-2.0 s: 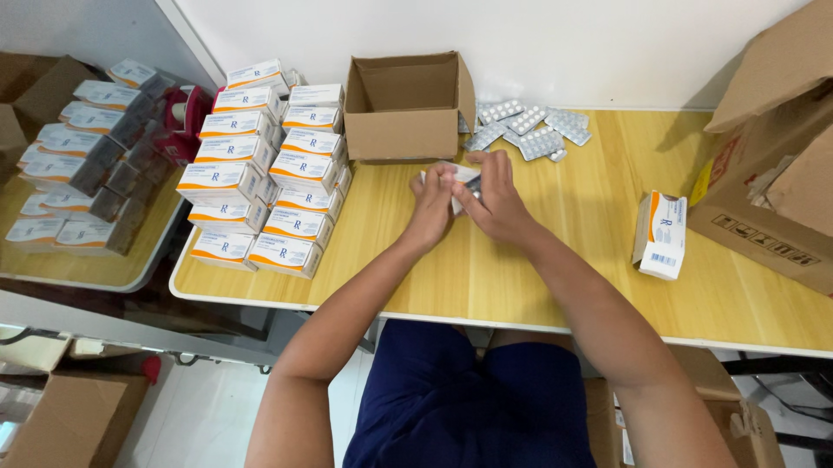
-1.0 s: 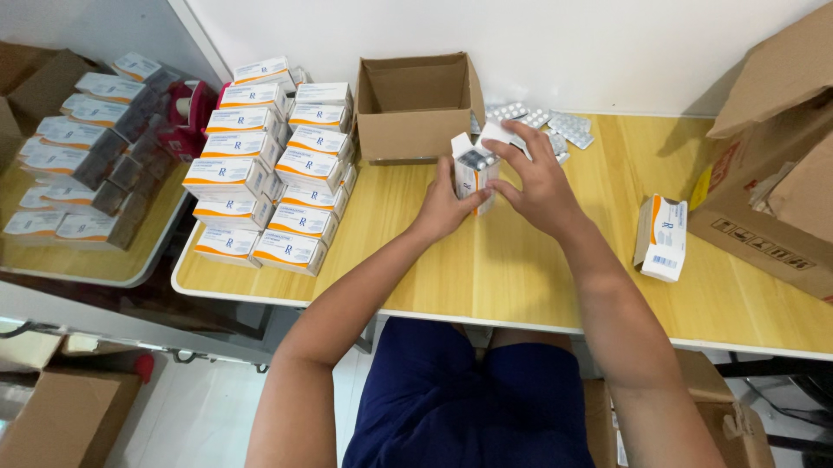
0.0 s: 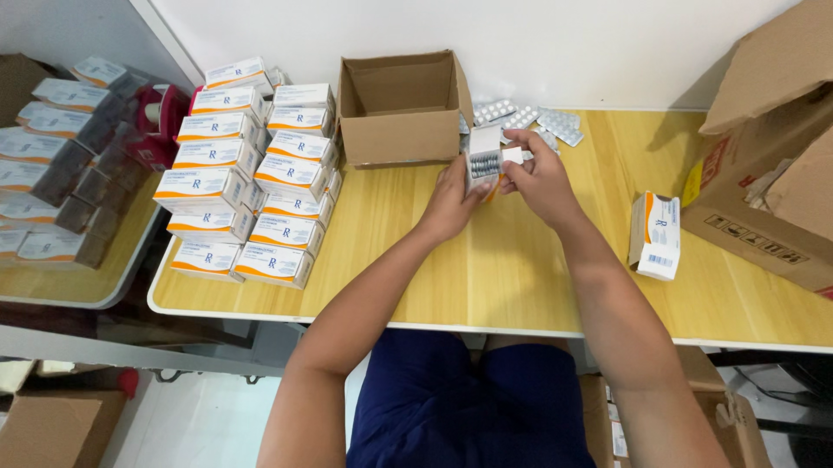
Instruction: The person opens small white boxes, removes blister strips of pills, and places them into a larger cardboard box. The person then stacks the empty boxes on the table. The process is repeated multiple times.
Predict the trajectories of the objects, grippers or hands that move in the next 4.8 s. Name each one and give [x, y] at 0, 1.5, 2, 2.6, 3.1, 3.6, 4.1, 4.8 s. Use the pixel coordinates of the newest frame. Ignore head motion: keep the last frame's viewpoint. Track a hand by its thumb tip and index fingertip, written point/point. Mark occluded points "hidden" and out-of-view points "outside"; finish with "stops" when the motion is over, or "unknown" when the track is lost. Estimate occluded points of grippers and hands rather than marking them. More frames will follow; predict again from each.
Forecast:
left hand: [487, 184]/[475, 153] [481, 171]/[477, 147] [480, 173]/[480, 152] [461, 164]/[481, 153] [460, 164]/[481, 152] [462, 166]/[484, 150] [464, 166]/[487, 145] [478, 171]/[478, 162]
right hand: [505, 164]/[505, 142] [492, 170]/[493, 153] [487, 171]/[493, 155] [482, 176]/[492, 163] [481, 176]/[491, 164] [477, 177]/[492, 164] [475, 176]/[490, 164] [504, 150]/[492, 151]

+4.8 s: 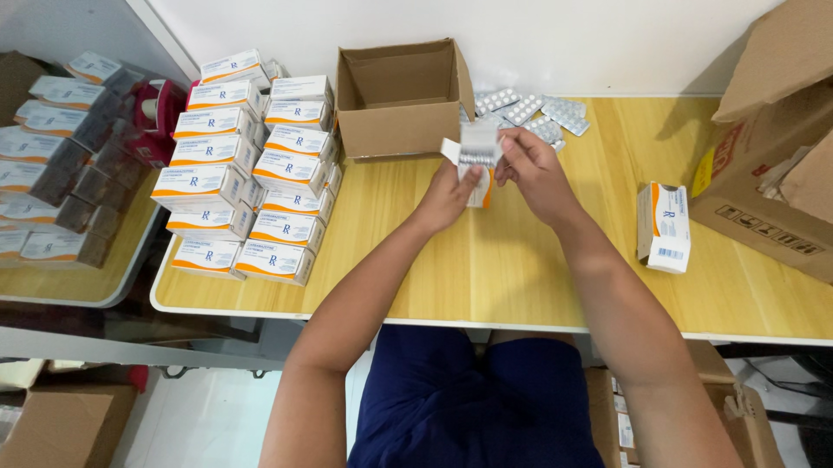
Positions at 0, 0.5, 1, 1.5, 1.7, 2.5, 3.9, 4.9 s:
white and orange medicine box: [476, 169] [489, 174] [487, 174] [491, 163] [436, 198] [293, 168] stops
large cardboard box with red label: [776, 152] [776, 152] [776, 152] [776, 152] [776, 152] [776, 152] outside outside
left hand: [480, 164]/[480, 155] [492, 174]/[483, 154] [490, 171]/[466, 145] [504, 179]/[474, 135] [423, 226]/[429, 180] [437, 208]/[452, 181] outside [769, 251]/outside
right hand: [507, 142]/[494, 144] [509, 138]/[501, 140] [494, 164]/[495, 157] [497, 166]/[498, 149] [495, 161]/[493, 152] [561, 133]/[567, 125] outside outside

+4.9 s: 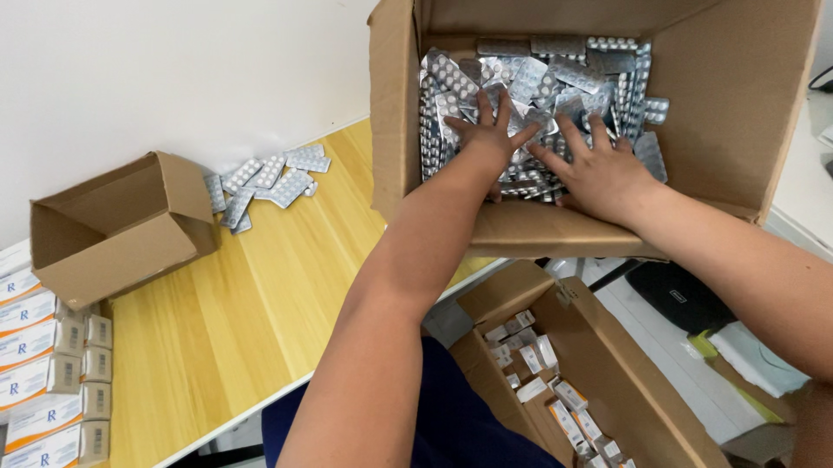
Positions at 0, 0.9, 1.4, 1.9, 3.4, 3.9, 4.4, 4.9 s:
large cardboard box with red label: [592, 124] [583, 132] [582, 129] [577, 125] [510, 81] stops
bunch of silver blister strips: [495, 130] [499, 127] [495, 122] [527, 112] outside [365, 36] [255, 80] [238, 164]
bunch of silver blister strips: [579, 137] [570, 137] [572, 129] [590, 111] outside outside [302, 55] [303, 149]
left hand: [491, 202]/[540, 123] [503, 187]/[518, 163] [502, 190]/[512, 159] [522, 141]/[521, 121] outside unknown
right hand: [556, 202]/[529, 146] [569, 201]/[533, 160] [551, 180]/[534, 155] [582, 111]/[579, 88] outside outside [292, 18]/outside [297, 139]/[314, 132]

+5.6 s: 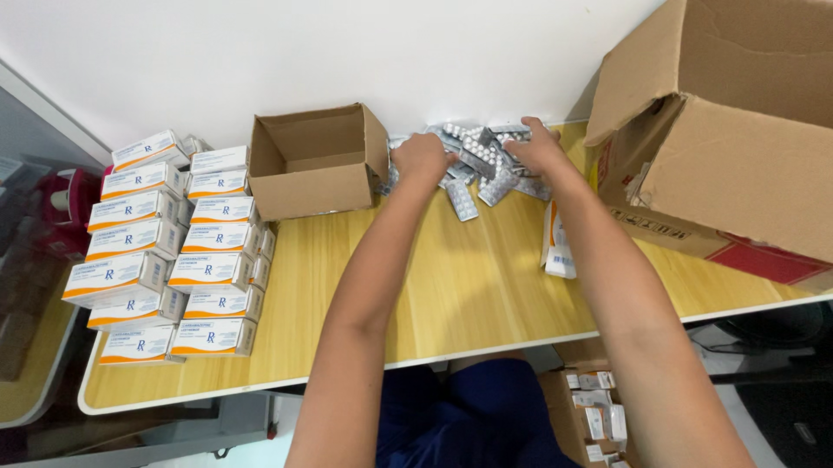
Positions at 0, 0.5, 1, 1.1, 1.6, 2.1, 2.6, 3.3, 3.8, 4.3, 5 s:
white and orange medicine box: [557, 244] [539, 220] [375, 192] [320, 181] [362, 214] [398, 234] [397, 232] [368, 172] [283, 134] [385, 197] [383, 207]
small open cardboard box: [314, 162] [314, 162] [314, 162] [314, 162] [331, 147] [353, 157] [341, 155] [368, 120] [316, 158] [285, 155] [285, 155]
bunch of silver blister strips: [449, 153] [427, 154] hidden hidden hidden hidden hidden hidden hidden hidden hidden
folded white paper leaflet: hidden hidden hidden hidden hidden hidden [348, 175] [349, 138] [364, 109] [435, 172] [419, 180]
left hand: [461, 160]/[431, 153] [483, 241]/[490, 194] [391, 218]/[371, 175] [356, 198]/[317, 160] [371, 232]/[342, 196] [393, 250]/[376, 214] [395, 250]/[376, 212] [376, 200]/[344, 157] [319, 141]/[285, 134] [403, 207]/[388, 170] [387, 211]/[402, 177]
right hand: [505, 143]/[522, 117] [533, 237]/[554, 198] [390, 145]/[391, 146] [339, 127]/[340, 121] [327, 149]/[322, 151] [372, 167]/[371, 171] [362, 175]/[366, 172] [347, 115]/[352, 113] [390, 121]/[389, 108] [453, 190]/[457, 184] [436, 188]/[435, 188]

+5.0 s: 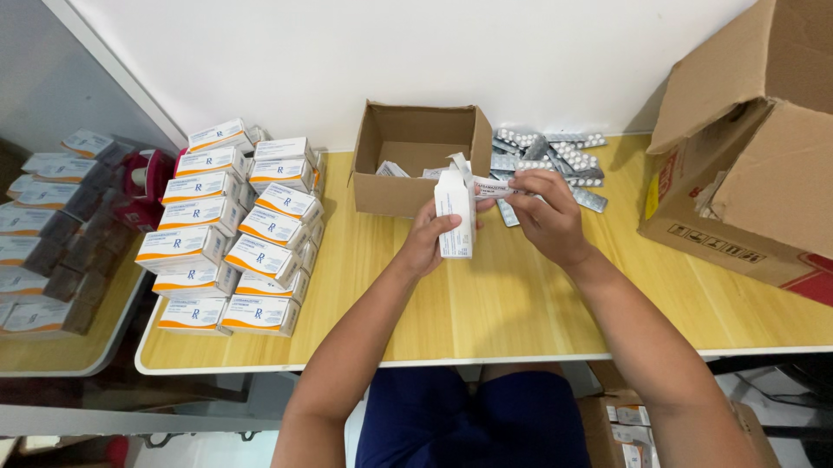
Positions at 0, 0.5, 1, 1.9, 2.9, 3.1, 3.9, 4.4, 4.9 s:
white and orange medicine box: [454, 212] [460, 216] [460, 216] [469, 191] [463, 203] [465, 205] [490, 205] [477, 248] [403, 230]
folded white paper leaflet: [493, 190] [496, 207] [496, 210] [560, 174] [496, 213] [491, 214] hidden hidden hidden
left hand: [459, 217]/[474, 185] [465, 228]/[472, 194] [467, 231]/[473, 196] [461, 215]/[476, 184] [470, 222]/[482, 191] [472, 221]/[479, 187] [475, 228]/[482, 185] [467, 275]/[491, 230] [500, 180]/[466, 148]
right hand: [509, 199]/[510, 199] [513, 207]/[506, 204] [507, 217]/[500, 213] [584, 186]/[564, 178] [502, 207]/[499, 212] [502, 210]/[500, 205] [537, 172]/[501, 177] [545, 188]/[546, 182] [534, 203]/[539, 195]

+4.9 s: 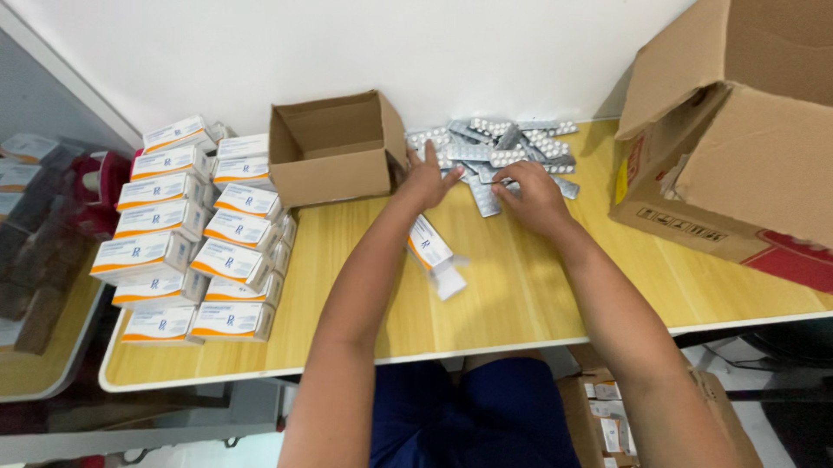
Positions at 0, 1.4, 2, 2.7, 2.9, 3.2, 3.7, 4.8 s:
small stack of silver blister strips: hidden [445, 188] [431, 195] [423, 208] [410, 196] [417, 199] [398, 188] [415, 191]
silver blister strip: hidden hidden hidden [443, 181] [419, 202] hidden hidden hidden
silver blister strip: hidden hidden hidden hidden hidden [462, 192] [458, 173] hidden
left hand: [461, 170]/[425, 139] [458, 201]/[461, 183] [437, 192]/[446, 196] [412, 178]/[435, 186] [420, 187]/[427, 181] [430, 191]/[426, 178] [422, 183]/[427, 182] [433, 181]/[441, 187]
right hand: [493, 191]/[497, 183] [491, 176]/[493, 162] [449, 209]/[451, 205] [457, 194]/[457, 189] [447, 210]/[443, 202] [465, 197]/[465, 186] [472, 180]/[476, 186] [513, 161]/[520, 159]

